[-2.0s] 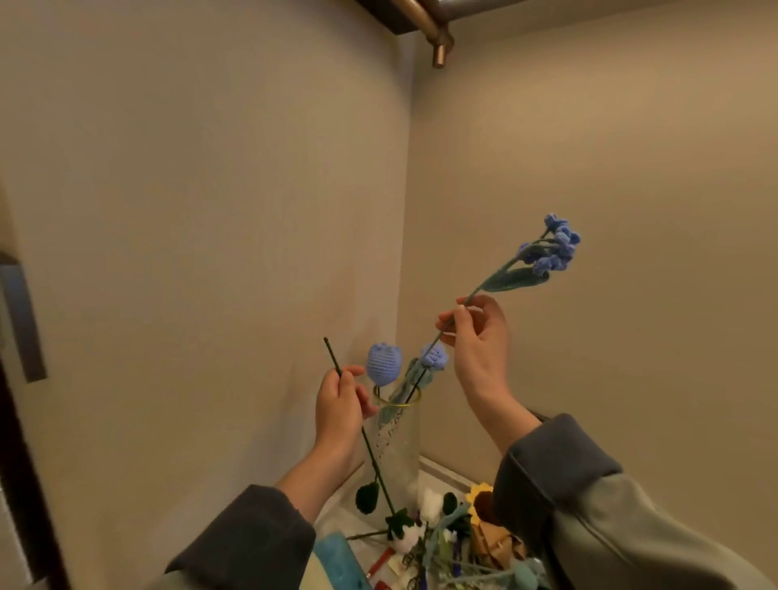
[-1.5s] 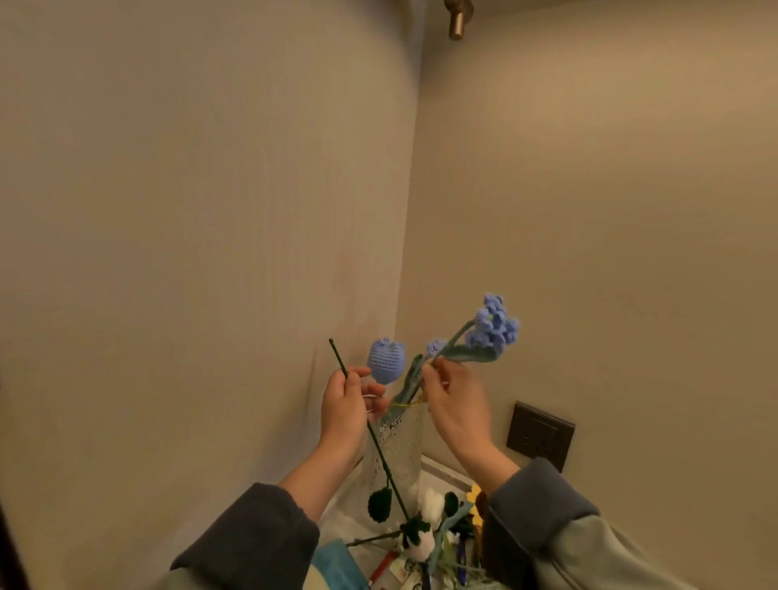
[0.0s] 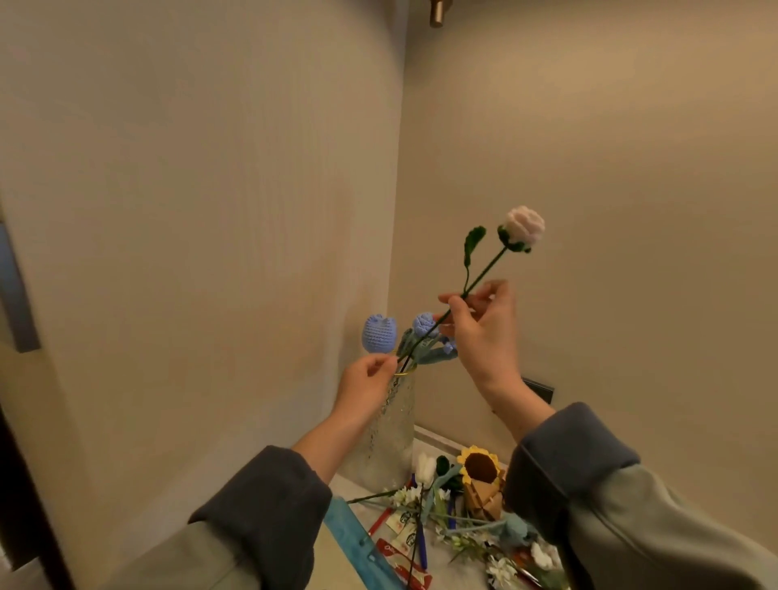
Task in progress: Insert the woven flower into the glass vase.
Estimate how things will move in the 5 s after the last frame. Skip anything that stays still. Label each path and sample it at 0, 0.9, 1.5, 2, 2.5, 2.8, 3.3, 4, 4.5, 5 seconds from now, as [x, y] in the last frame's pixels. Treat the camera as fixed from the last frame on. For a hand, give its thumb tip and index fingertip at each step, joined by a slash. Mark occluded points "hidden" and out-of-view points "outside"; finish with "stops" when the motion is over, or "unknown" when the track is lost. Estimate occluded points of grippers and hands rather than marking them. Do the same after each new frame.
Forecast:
pale pink crochet rose: [489, 268] [408, 300] [411, 293] [402, 321] stops
crochet eucalyptus sprig: [513, 529] [513, 529] [513, 529] [513, 529] [513, 529] [513, 529] [512, 525] [487, 431] [420, 453] [425, 435]
white crochet tulip: [424, 483] [424, 483] [424, 483] [424, 483] [424, 483] [424, 483] [424, 483] [424, 483] [421, 515] [439, 451]
left hand: [392, 357]/[401, 359] [406, 306]/[388, 266] [427, 290]/[422, 263] [409, 319]/[401, 292] [461, 351]/[463, 341] [462, 452]/[466, 444] [502, 531]/[495, 525] [477, 459]/[463, 431] [414, 465]/[415, 464] [418, 448]/[418, 450]
right hand: [457, 297]/[472, 292] [399, 326]/[396, 334] [403, 338]/[402, 351] [420, 351]/[409, 348] [486, 382]/[476, 375] [504, 463]/[496, 462] [509, 514]/[520, 525] [479, 438]/[475, 442] [421, 517]/[429, 534] [415, 487]/[437, 475]

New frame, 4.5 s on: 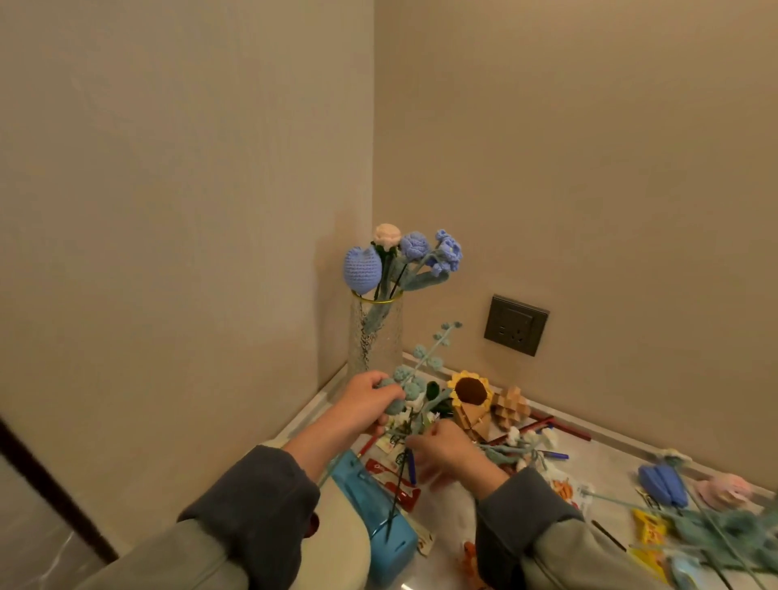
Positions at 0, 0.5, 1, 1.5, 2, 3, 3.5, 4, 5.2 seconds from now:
crochet eucalyptus sprig: [406, 381] [410, 364] [371, 254] [352, 147] [381, 247] [392, 263] stops
white crochet tulip: [410, 438] [427, 378] [496, 257] [433, 161] [414, 243] [423, 241] stops
crochet sunflower: [469, 391] [469, 391] [469, 391] [469, 391] [469, 391] [469, 391] [470, 388] [489, 343] [516, 326]
white crochet blossom sprig: [526, 444] [526, 444] [526, 444] [526, 444] [526, 444] [526, 444] [526, 444] [526, 444] [617, 357]
left hand: [401, 393]/[402, 392] [405, 376]/[405, 378] [375, 272]/[376, 260] [364, 177]/[359, 164] [376, 266]/[366, 262] [405, 409]/[409, 396] [434, 416]/[434, 415] [447, 367]/[452, 375] [474, 372]/[483, 380]
right hand: [409, 440]/[417, 455] [402, 413]/[425, 401] [455, 283]/[451, 286] [411, 200]/[410, 207] [394, 275]/[395, 288] [442, 393]/[432, 387] [460, 417]/[454, 415] [473, 418]/[454, 420] [524, 367]/[533, 362]

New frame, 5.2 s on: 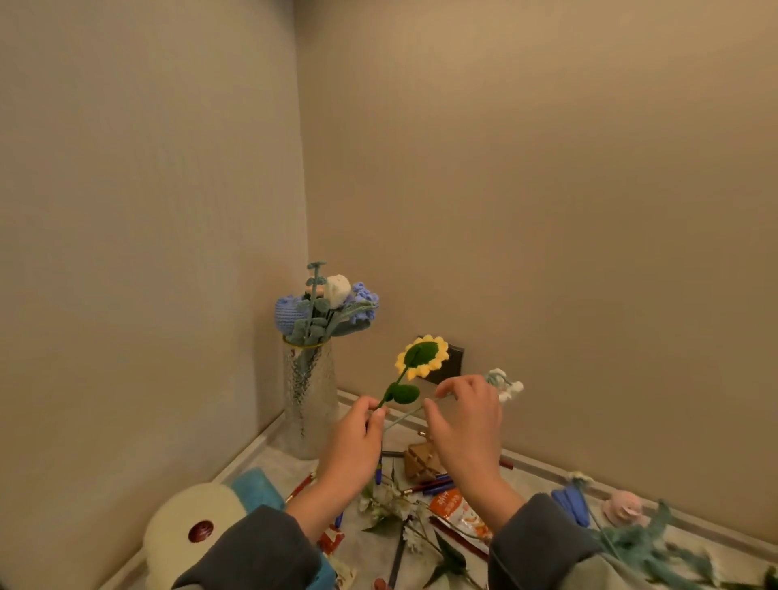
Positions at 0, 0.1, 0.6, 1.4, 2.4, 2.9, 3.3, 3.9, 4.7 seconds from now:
crochet sunflower: [417, 364] [424, 370] [385, 366] [207, 216] [288, 290] [293, 315] [408, 288] stops
white crochet blossom sprig: [496, 387] [507, 387] [465, 358] [396, 193] [365, 324] [354, 332] [352, 291] stops
gold-rimmed glass vase: [310, 398] [310, 398] [310, 398] [310, 398] [310, 398] [310, 398] [304, 402] [326, 405] [329, 405]
left hand: [382, 407]/[391, 414] [386, 413]/[395, 419] [353, 430]/[367, 430] [236, 277]/[249, 282] [286, 318]/[294, 317] [283, 338]/[284, 333] [295, 348]/[295, 326] [324, 355]/[303, 335] [335, 360]/[313, 343]
right hand: [425, 400]/[432, 395] [433, 393]/[442, 404] [407, 395]/[395, 391] [329, 235]/[327, 234] [324, 337]/[322, 342] [318, 352]/[321, 351] [305, 371]/[329, 349] [347, 375]/[350, 352] [322, 379]/[330, 346]

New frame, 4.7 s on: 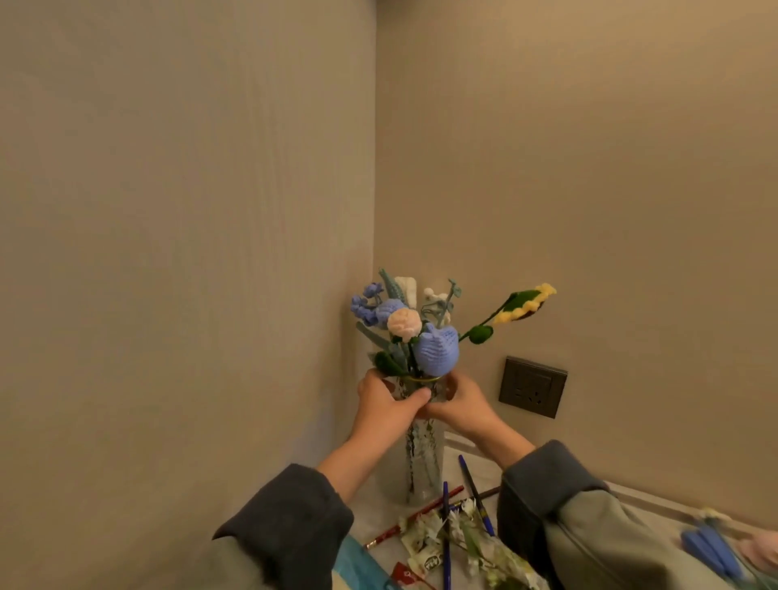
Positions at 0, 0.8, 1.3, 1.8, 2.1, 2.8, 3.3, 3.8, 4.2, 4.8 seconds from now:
white crochet daisy: hidden hidden outside outside outside [771, 509] outside outside [733, 390] [462, 262]
white crochet daisy: hidden hidden hidden outside outside outside outside outside outside [600, 256]
left hand: [425, 390]/[389, 369] [538, 481]/[532, 470] outside outside outside [751, 543]/outside [765, 540]/outside outside [689, 461]/[717, 485] [467, 333]/[477, 323]
right hand: [415, 414]/[419, 374] [570, 473]/[564, 445] outside outside outside outside outside outside [752, 429]/[734, 428] [544, 316]/[538, 323]

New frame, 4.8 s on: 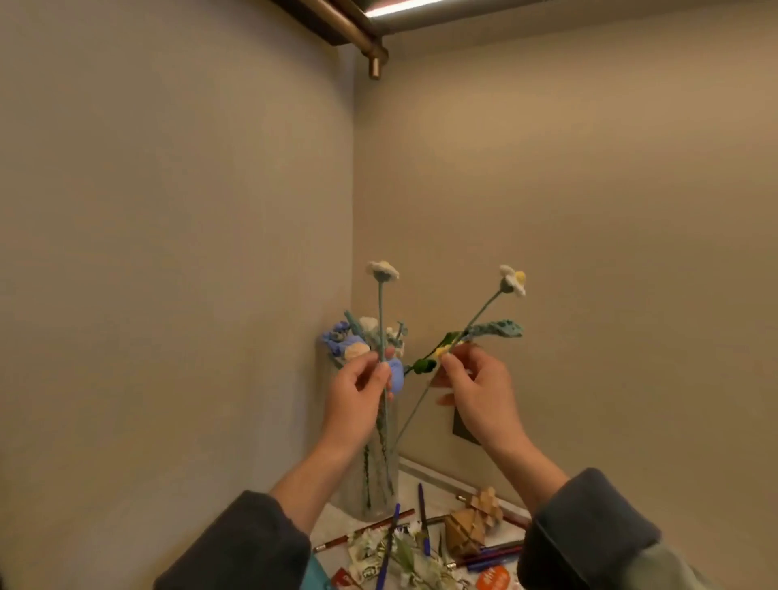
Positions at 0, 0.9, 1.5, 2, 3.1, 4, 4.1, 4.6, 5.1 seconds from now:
white crochet daisy: [382, 310] [318, 283] [343, 344] [321, 341] stops
white crochet daisy: [486, 310] [381, 348] [358, 373] [339, 364] stops
deep blue crochet tulip with long leaf: outside outside outside outside outside [682, 541] [663, 519] [691, 517] [701, 534]
left hand: [384, 364]/[393, 357] [347, 327]/[347, 321] [363, 381]/[360, 385] [374, 413]/[360, 408] outside [665, 562]/[661, 553] [648, 543]/[641, 535] [668, 547]/[673, 566] [686, 571]/outside
right hand: [445, 355]/[440, 360] [377, 371]/[377, 379] [371, 391]/[370, 411] [407, 425]/[400, 427] outside outside outside outside outside

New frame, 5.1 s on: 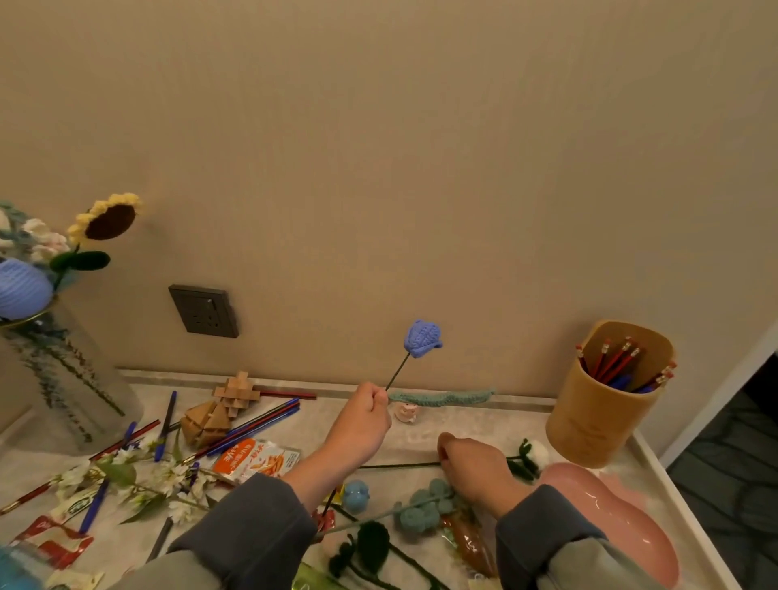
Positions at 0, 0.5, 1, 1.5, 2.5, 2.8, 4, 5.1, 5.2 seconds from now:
deep blue crochet tulip with long leaf: [411, 353] [371, 335] [147, 299] outside outside outside [1, 154] outside outside
white crochet rose with dark green leaves: [519, 464] [451, 362] [228, 272] outside outside outside stops
left hand: [381, 389]/[388, 404] [353, 378]/[360, 394] [174, 360]/[193, 374] outside outside outside outside/[8, 246] outside outside
right hand: [440, 456]/[438, 448] [380, 395]/[382, 396] [249, 315]/[235, 314] [21, 209]/[9, 213] outside outside [48, 207]/[45, 201] [28, 320]/[28, 312] [35, 328]/[40, 321]

